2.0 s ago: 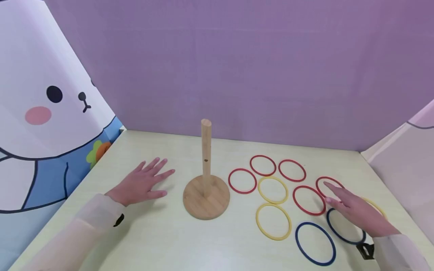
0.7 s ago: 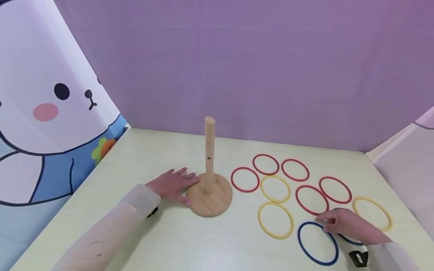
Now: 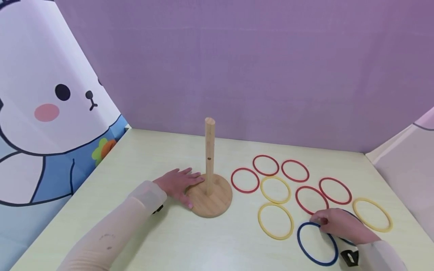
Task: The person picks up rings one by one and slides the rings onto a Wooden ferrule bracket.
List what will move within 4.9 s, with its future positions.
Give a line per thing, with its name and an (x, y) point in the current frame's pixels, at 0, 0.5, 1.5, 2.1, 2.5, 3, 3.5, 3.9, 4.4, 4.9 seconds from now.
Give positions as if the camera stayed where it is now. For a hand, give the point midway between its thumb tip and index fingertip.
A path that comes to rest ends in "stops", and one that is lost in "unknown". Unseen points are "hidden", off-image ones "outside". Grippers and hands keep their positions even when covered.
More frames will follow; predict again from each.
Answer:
blue plastic ring: (317, 244) (311, 241) (300, 223) (292, 203) (285, 189) (274, 171) (266, 154) (254, 136) (234, 121) (216, 129)
right hand: (315, 226) (314, 226) (307, 212) (299, 192) (294, 176) (284, 158) (276, 143) (266, 129) (250, 117) (235, 122)

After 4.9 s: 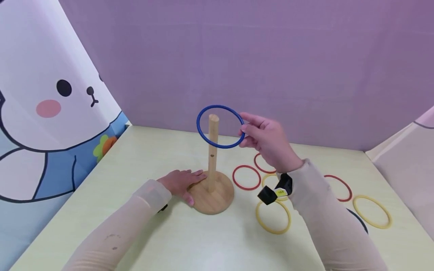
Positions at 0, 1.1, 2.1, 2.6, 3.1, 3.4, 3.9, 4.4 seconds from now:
blue plastic ring: (220, 126) (218, 155) (216, 179) (219, 187) (217, 192) stops
right hand: (239, 120) (232, 149) (228, 173) (230, 180) (227, 185) stops

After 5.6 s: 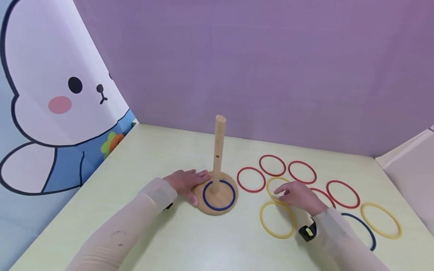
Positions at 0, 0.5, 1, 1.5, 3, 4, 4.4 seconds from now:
yellow plastic ring: (278, 220) (278, 220) (278, 220) (276, 222) (262, 187) (261, 142) (255, 123)
right hand: (276, 199) (285, 210) (287, 214) (283, 215) (272, 178) (274, 137) (268, 121)

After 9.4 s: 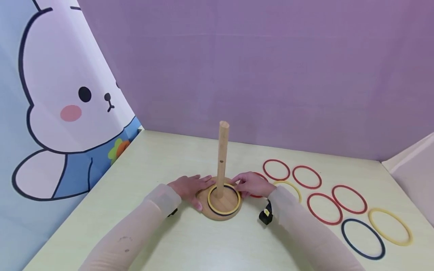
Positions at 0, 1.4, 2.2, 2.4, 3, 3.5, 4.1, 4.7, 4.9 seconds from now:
blue plastic ring: (363, 239) (363, 239) (360, 240) (359, 241) (325, 237) (290, 229) (270, 205) (274, 166) (273, 156)
right hand: (232, 188) (345, 222) unknown

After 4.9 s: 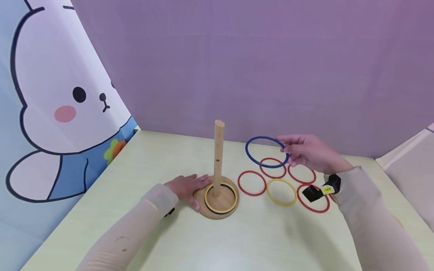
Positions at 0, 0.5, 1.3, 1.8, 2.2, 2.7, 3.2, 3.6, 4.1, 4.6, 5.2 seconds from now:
blue plastic ring: (267, 151) (261, 125) (233, 128) (223, 138) (218, 153) (215, 166) (214, 183) (217, 191) (220, 195) stops
right hand: (278, 145) (273, 125) (250, 125) (240, 134) (234, 147) (229, 161) (226, 178) (228, 186) (231, 190) (232, 190) (227, 191)

